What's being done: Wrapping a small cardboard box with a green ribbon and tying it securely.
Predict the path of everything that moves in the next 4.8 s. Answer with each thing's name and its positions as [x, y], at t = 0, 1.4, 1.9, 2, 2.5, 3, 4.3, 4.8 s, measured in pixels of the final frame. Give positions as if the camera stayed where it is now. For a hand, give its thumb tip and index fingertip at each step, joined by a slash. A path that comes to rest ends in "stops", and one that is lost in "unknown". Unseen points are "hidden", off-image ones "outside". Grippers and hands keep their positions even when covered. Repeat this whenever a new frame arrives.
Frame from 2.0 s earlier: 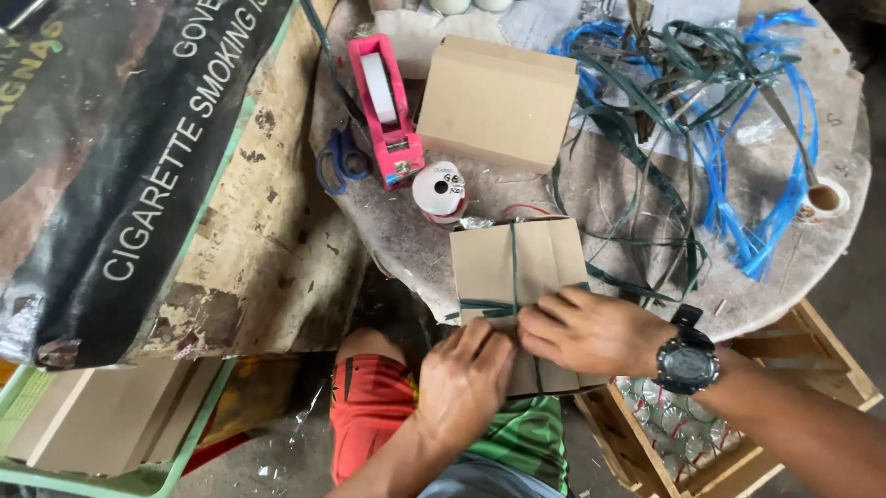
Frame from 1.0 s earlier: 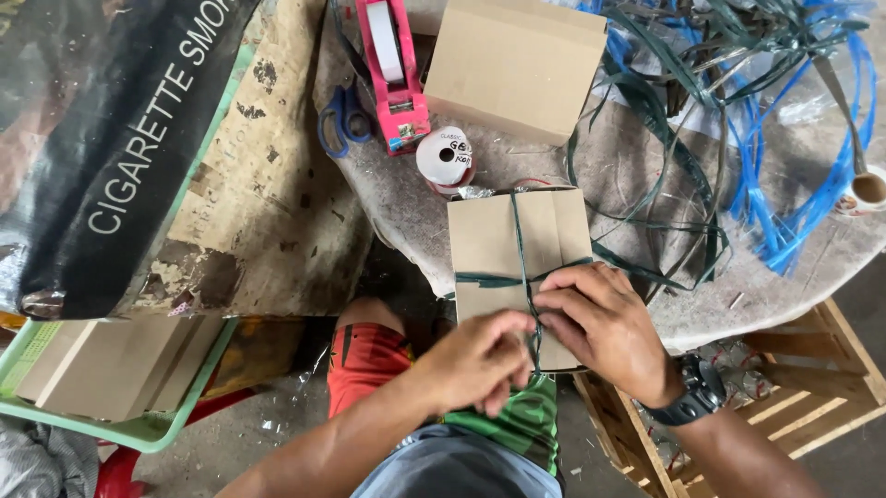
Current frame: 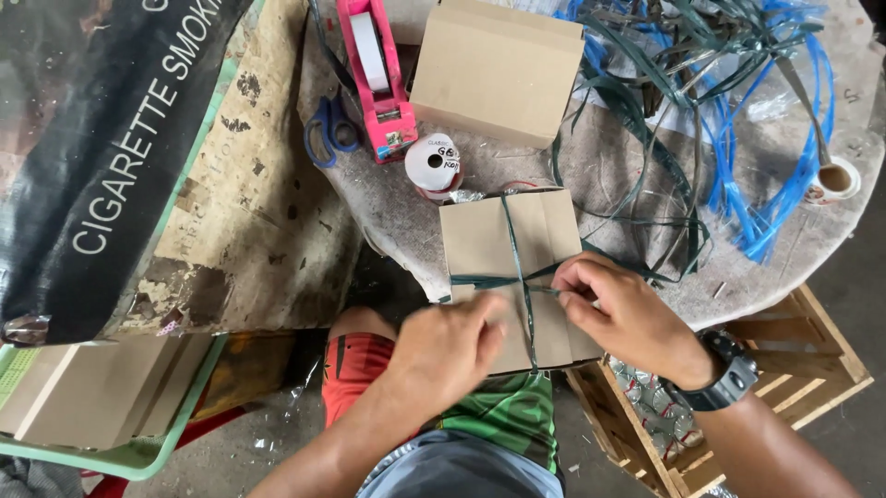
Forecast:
dark green ribbon: [523, 282] [513, 259] [512, 262] [511, 258] [513, 267] [510, 253] [507, 264] [508, 250]
left hand: [500, 325]/[495, 314] [527, 185]/[507, 193] [541, 189]/[538, 237] [533, 197]/[521, 239] [567, 229]/[545, 229] [562, 224]/[543, 217] [507, 225]/[506, 220] [501, 213]/[497, 211]
right hand: [564, 300]/[559, 294] [529, 228]/[536, 197] [532, 223]/[523, 189] [531, 223]/[524, 183] [540, 234]/[531, 191] [536, 235]/[534, 206] [518, 249]/[524, 244] [516, 248]/[521, 243]

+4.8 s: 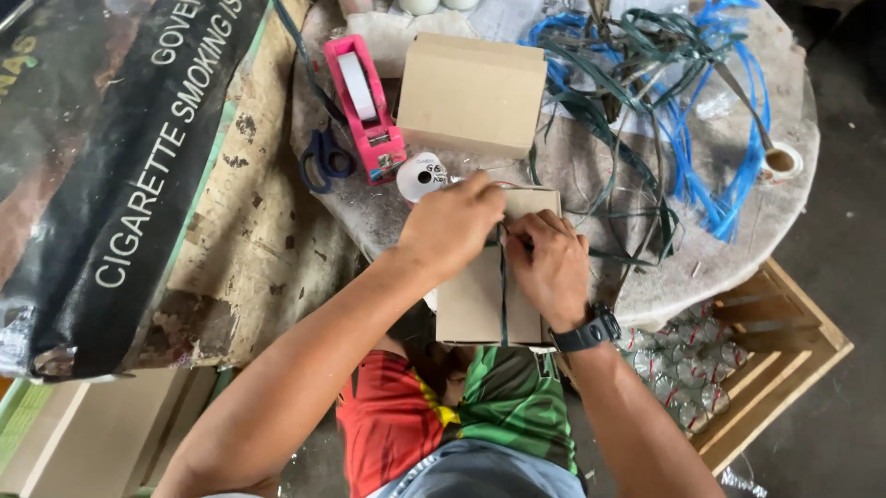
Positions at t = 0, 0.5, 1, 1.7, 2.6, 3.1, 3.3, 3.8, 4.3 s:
small cardboard box: [500, 268] [487, 262] [489, 262] [489, 261] [490, 256] [496, 253] stops
dark green ribbon: [501, 243] [492, 231] [495, 228] [493, 229] [492, 226] [499, 223] stops
left hand: [491, 210]/[488, 210] [466, 214]/[466, 213] [469, 213]/[474, 215] [475, 211]/[477, 212] [482, 213]/[485, 213] [474, 212]/[480, 206] [475, 210]/[477, 212] [485, 218]/[468, 208] [488, 205]/[491, 214]
right hand: [508, 241]/[512, 237] [502, 226]/[503, 226] [505, 226]/[506, 224] [505, 226]/[504, 222] [506, 221]/[506, 216] [511, 217]/[508, 215] [512, 217]/[511, 213] stops

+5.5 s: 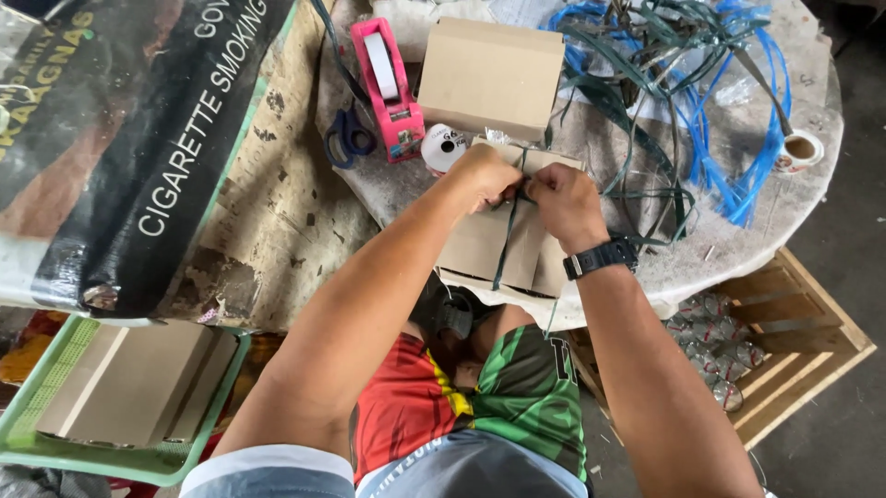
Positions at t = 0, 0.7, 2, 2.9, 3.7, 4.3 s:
left hand: [508, 181]/[508, 194] [500, 183]/[502, 187] [506, 190]/[508, 184] [503, 213]/[497, 215] [517, 208]/[518, 201] [465, 236]/[441, 240]
right hand: [530, 186]/[531, 185] [533, 187]/[532, 184] [528, 181]/[525, 185] [520, 186]/[521, 185] [535, 194]/[525, 185] [576, 229]/[582, 219]

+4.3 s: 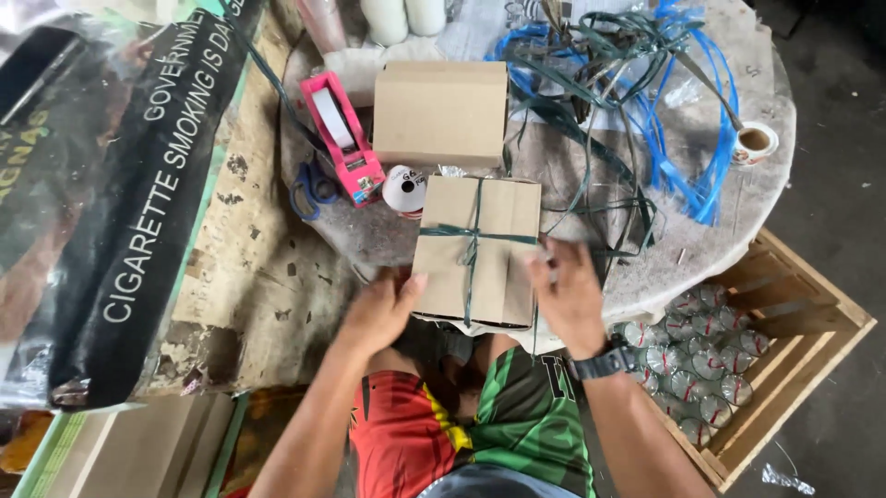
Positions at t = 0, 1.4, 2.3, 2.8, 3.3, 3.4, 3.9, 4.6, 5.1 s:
small cardboard box: [478, 250] [248, 217] [28, 145] [20, 105] [86, 104] stops
dark green ribbon: [473, 234] [239, 205] outside outside [95, 103] stops
small cardboard box: [440, 113] [440, 113] [440, 113] [440, 113] [437, 108] [444, 114] [446, 114] [489, 261] [481, 251]
left hand: [425, 275]/[407, 280] [186, 294]/[152, 240] [71, 178]/outside [98, 170]/[18, 111] [404, 143]/[383, 106] [409, 119]/[369, 77] [418, 84]/[378, 55] [455, 240]/[422, 181] [476, 263]/[446, 206]
right hand: [531, 254]/[538, 242] [480, 322]/[461, 275] [556, 322]/[542, 308] [535, 298]/[523, 281] [508, 123]/[523, 111] [496, 116]/[515, 112] [492, 100]/[508, 108] [550, 269]/[573, 245] [563, 145]/[593, 152]

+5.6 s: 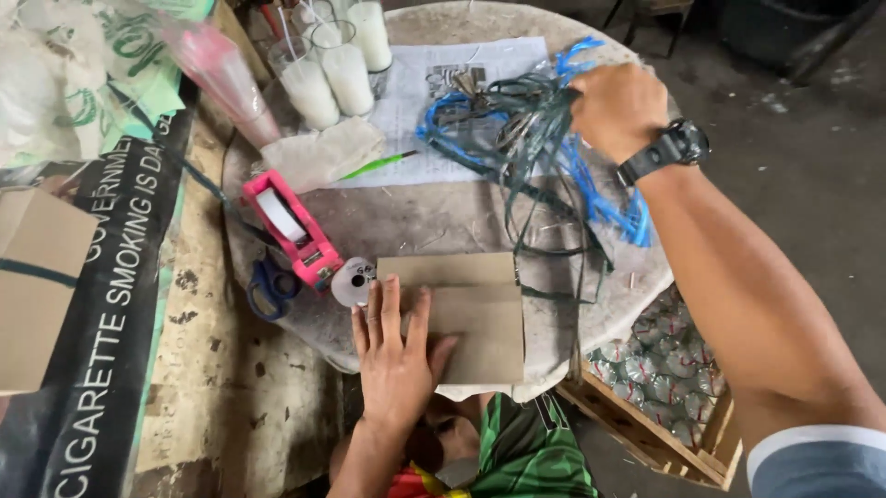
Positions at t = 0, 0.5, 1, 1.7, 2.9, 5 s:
long dark green ribbon: [547, 131] [744, 160] outside [369, 475] [326, 448] hidden
left hand: [457, 334]/[424, 291] [459, 355]/[442, 305] outside outside outside/[306, 454] outside
right hand: [578, 103]/[570, 87] [868, 159]/[844, 117] [496, 260]/[471, 213] unknown

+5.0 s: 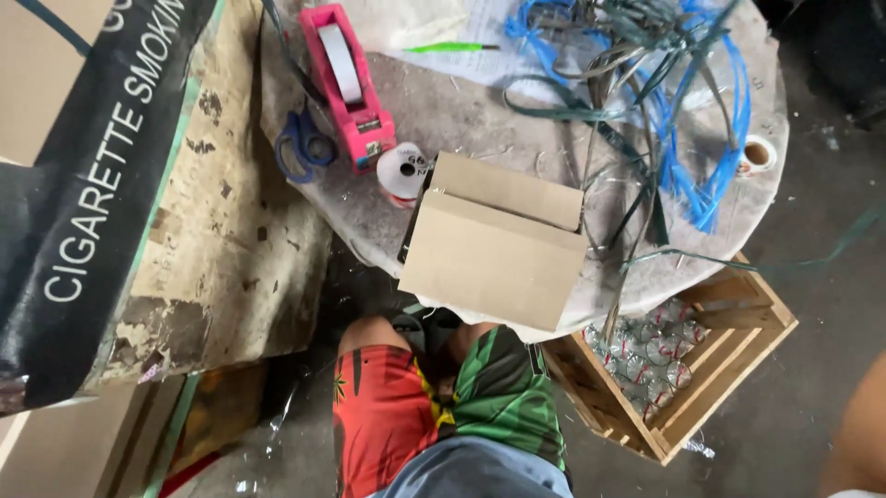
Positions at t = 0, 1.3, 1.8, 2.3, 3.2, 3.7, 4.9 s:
long dark green ribbon: hidden [482, 300] [402, 303] [472, 314] [433, 317] [433, 317] [415, 317]
left hand: [246, 484]/[244, 467] [422, 416]/[418, 373] [427, 339]/[408, 369] [448, 387]/[431, 393] [435, 390]/[417, 397] [422, 385]/[414, 391] [414, 382]/[406, 388]

